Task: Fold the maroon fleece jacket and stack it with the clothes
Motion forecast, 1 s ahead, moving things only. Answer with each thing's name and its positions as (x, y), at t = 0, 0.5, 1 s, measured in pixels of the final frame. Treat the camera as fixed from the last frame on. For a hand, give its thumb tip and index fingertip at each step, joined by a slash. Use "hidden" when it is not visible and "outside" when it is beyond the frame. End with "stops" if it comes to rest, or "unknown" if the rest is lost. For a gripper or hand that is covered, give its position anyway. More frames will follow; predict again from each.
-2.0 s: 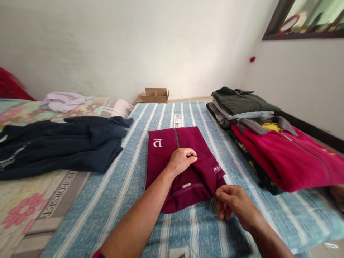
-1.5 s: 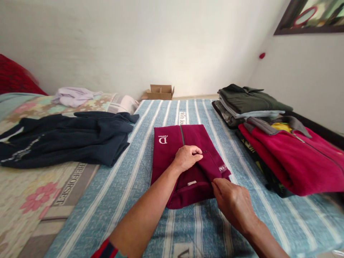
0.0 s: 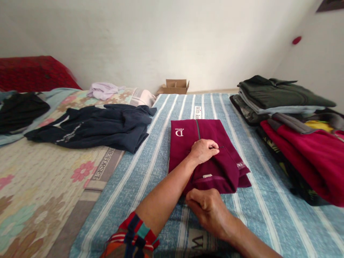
right hand: (190, 203)/(193, 216) outside (188, 223)/(187, 227)

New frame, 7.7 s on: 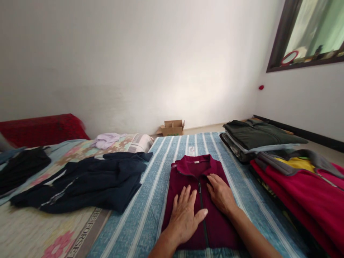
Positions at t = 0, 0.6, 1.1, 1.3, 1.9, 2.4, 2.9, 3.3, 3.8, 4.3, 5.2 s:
left hand: (205, 210)/(196, 191) (183, 172)/(186, 172) (186, 175)/(186, 175) (187, 174)/(186, 177) (187, 175)/(188, 178) (186, 176)/(188, 178) (186, 180)/(189, 174) (188, 175)/(190, 171) (187, 174)/(192, 172) (188, 170)/(188, 171) (188, 175)/(190, 173)
right hand: (208, 184)/(204, 177) (210, 185)/(206, 178) (210, 185)/(207, 177) (210, 185)/(206, 177) (206, 185)/(205, 178) (193, 176)/(201, 179) (196, 176)/(201, 178) stops

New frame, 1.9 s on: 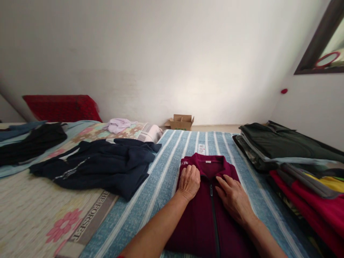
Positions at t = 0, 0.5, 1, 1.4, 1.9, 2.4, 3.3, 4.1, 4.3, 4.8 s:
left hand: (197, 173)/(198, 176) (196, 173)/(197, 176) (195, 178)/(199, 172) (198, 173)/(200, 169) (198, 172)/(202, 170) (198, 168)/(199, 169) (198, 173)/(200, 171) (198, 174)/(199, 170) (198, 172)/(199, 169) (200, 173)/(201, 174)
right hand: (218, 187)/(216, 179) (204, 175)/(212, 179) (206, 176)/(212, 178) (206, 174)/(212, 178) (207, 175)/(212, 177) (207, 174)/(212, 177) (208, 174)/(211, 177) (204, 174)/(205, 175) stops

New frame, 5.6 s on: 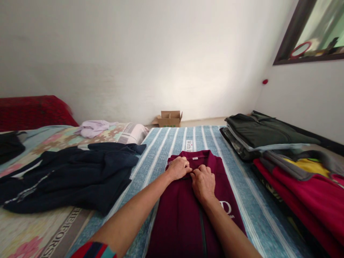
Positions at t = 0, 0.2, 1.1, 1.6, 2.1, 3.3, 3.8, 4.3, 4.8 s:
left hand: (191, 169)/(188, 172) (190, 167)/(189, 164) (187, 173)/(175, 159) (182, 183)/(179, 166) (191, 190)/(188, 178) (194, 190)/(192, 176) (193, 188)/(192, 175) (184, 178)/(185, 171) (168, 257)/(170, 254)
right hand: (193, 173)/(194, 176) (193, 173)/(194, 174) (193, 175)/(196, 175) (193, 176)/(197, 175) (194, 182)/(196, 180) (205, 188)/(202, 181) (205, 187)/(201, 181) (250, 185)/(247, 184) (248, 198)/(247, 199)

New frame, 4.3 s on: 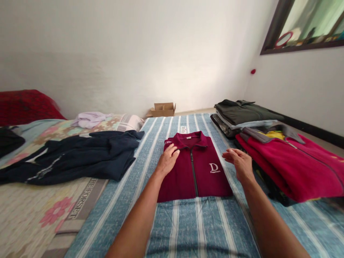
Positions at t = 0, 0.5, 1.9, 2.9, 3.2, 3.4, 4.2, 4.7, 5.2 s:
left hand: (178, 151)/(179, 147) (169, 194)/(170, 193) (162, 196)/(164, 197) (128, 239)/(123, 247) (120, 229)/(118, 225) (147, 209)/(143, 204) (163, 191)/(160, 198) (160, 192)/(159, 198) (160, 192)/(158, 199)
right hand: (227, 149)/(226, 151) (226, 160)/(227, 162) (223, 163)/(223, 165) (223, 162)/(223, 166) (221, 164)/(227, 173) (220, 166)/(228, 175) (220, 167)/(227, 173) (221, 164)/(224, 173) (220, 164)/(223, 170)

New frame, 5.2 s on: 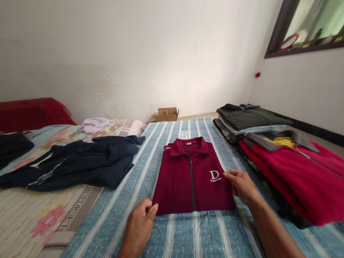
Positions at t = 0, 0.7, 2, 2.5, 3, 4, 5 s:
right hand: (222, 174)/(226, 181) (222, 177)/(226, 185) (219, 177)/(223, 184) (219, 177)/(222, 184) (219, 176)/(223, 183) (209, 146)/(212, 151) (207, 142)/(208, 142)

